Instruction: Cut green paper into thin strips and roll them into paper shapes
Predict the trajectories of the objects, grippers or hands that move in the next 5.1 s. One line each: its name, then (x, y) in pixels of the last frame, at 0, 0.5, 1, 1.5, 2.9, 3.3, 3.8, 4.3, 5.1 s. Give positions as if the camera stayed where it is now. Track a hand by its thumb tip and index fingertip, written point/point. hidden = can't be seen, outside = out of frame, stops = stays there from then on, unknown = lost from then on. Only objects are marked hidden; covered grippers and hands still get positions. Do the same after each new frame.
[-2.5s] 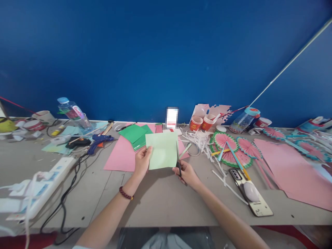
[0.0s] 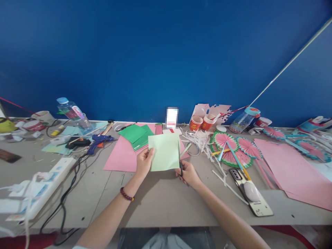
left hand: (155, 149)/(156, 151) (154, 149)/(155, 153) (155, 149)/(156, 152) (155, 148)/(155, 152) (157, 151)/(155, 156) stops

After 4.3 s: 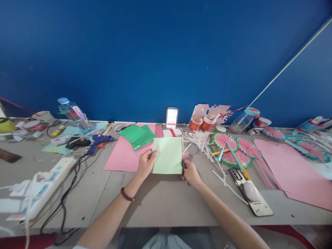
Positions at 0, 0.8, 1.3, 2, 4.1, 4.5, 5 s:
light green paper sheet: (168, 156) (168, 156) (169, 157) (128, 135) (145, 139) stops
black-handled scissors: (183, 166) (183, 167) (184, 167) (185, 158) (197, 160) stops
left hand: (158, 152)/(155, 158) (159, 152)/(157, 157) (160, 152)/(158, 158) (123, 139)/(126, 143) (127, 139)/(123, 135) (130, 137)/(124, 134) (119, 135)/(122, 133)
right hand: (180, 170)/(179, 167) (180, 169)/(177, 166) (179, 168)/(178, 166) (177, 161)/(181, 166) (191, 160)/(192, 166) (189, 161)/(192, 166) (188, 162)/(191, 166)

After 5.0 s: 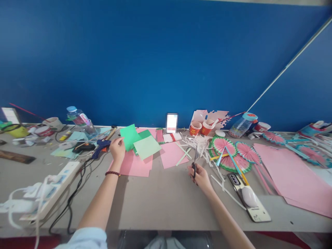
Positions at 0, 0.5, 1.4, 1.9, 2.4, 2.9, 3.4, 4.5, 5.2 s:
light green paper sheet: (147, 147) (147, 147) (147, 144) (143, 140) (139, 140) stops
black-handled scissors: (195, 165) (194, 158) (195, 153) (194, 152) (196, 155) (192, 154) (190, 154) (183, 161) (177, 164)
bright green paper sheet: (130, 136) (156, 141) (175, 159) (175, 163) (179, 162) (172, 158) (166, 152) (159, 149) (158, 142)
left hand: (122, 140)/(124, 138) (151, 149)/(152, 146) (150, 154)/(149, 149) (151, 151)/(144, 142) (167, 155)/(168, 167) (168, 159)/(165, 155) (161, 153)/(161, 154) (152, 150)/(153, 151) (152, 143)/(153, 145)
right hand: (188, 167)/(190, 170) (182, 162)/(187, 157) (185, 156)/(189, 153) (184, 157)/(188, 154) (188, 157)/(192, 153) (183, 158)/(187, 155) (182, 158)/(184, 157) (178, 161)/(178, 164) (171, 167)/(175, 169)

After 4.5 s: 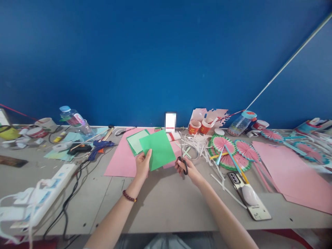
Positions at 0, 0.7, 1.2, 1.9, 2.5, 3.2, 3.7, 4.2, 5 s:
black-handled scissors: (183, 161) (177, 164) stops
bright green paper sheet: (158, 149) (157, 142) (154, 143) (156, 146) stops
left hand: (151, 150)/(152, 151) (150, 143)/(152, 145) (147, 144)/(149, 145) (150, 147)/(151, 149) stops
right hand: (177, 161)/(177, 164) (171, 167)/(174, 169) (170, 168)/(173, 170) (169, 168)/(174, 171) stops

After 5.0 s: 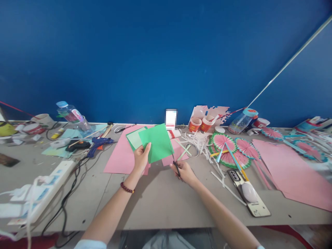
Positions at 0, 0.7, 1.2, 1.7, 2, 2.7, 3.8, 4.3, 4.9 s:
left hand: (150, 144)/(150, 148) (150, 144)/(150, 148) (150, 144)/(150, 148) (150, 144)/(150, 148) (150, 144)/(150, 148) (150, 144)/(150, 149) (152, 145)/(150, 151) (155, 146)/(153, 145) (156, 147)/(154, 146)

